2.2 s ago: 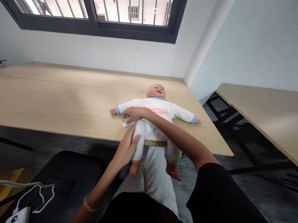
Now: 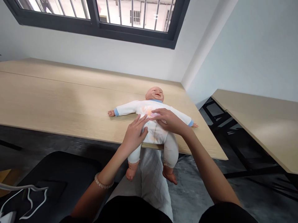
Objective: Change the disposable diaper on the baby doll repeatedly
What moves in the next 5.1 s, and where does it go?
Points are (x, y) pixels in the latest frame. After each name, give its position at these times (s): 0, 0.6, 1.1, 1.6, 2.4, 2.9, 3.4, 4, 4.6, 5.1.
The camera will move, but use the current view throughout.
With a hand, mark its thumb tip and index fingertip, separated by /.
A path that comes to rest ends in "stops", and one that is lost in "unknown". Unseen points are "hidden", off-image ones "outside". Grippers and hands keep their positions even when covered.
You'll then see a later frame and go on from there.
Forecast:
baby doll in white outfit: (153, 121) (153, 121) (153, 121) (153, 121) (153, 121) (153, 121) (153, 121) (153, 121) (153, 121) (153, 113)
left hand: (146, 128)/(151, 120) (147, 128)/(154, 118) (149, 126)/(152, 118) (143, 133)/(141, 134) (145, 136)/(143, 137) (145, 139)/(143, 140) (147, 128)/(144, 129) (143, 126)/(139, 128) (136, 106)/(135, 109) unknown
right hand: (156, 121)/(149, 121) (163, 127)/(160, 115) (162, 130)/(161, 117) (170, 137)/(170, 137) (166, 139)/(166, 140) (167, 143)/(166, 143) (167, 128)/(166, 130) (163, 126)/(162, 130) (172, 111)/(167, 114) (169, 102)/(159, 115)

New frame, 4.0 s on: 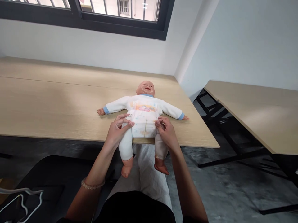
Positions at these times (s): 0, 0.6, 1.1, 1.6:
left hand: (136, 123)/(132, 124) (128, 102)/(128, 106) unknown
right hand: (156, 120)/(156, 125) (165, 104)/(161, 108) (162, 95)/(153, 109) (151, 102)/(148, 106)

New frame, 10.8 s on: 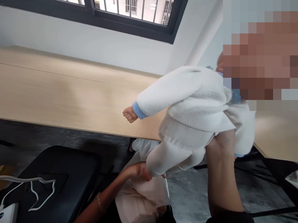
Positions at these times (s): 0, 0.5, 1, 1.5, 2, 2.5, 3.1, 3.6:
baby doll in white outfit: (198, 111) (189, 120) (189, 114) (167, 107) (154, 108) (152, 109) stops
white disposable diaper: (142, 192) (137, 185) stops
right hand: (216, 104)/(211, 101) (205, 109)/(205, 112) (215, 95)/(211, 92) (186, 95)/(184, 90) (164, 101)/(161, 98) (160, 102)/(157, 101) (157, 103)/(155, 103) (162, 98)/(157, 100)

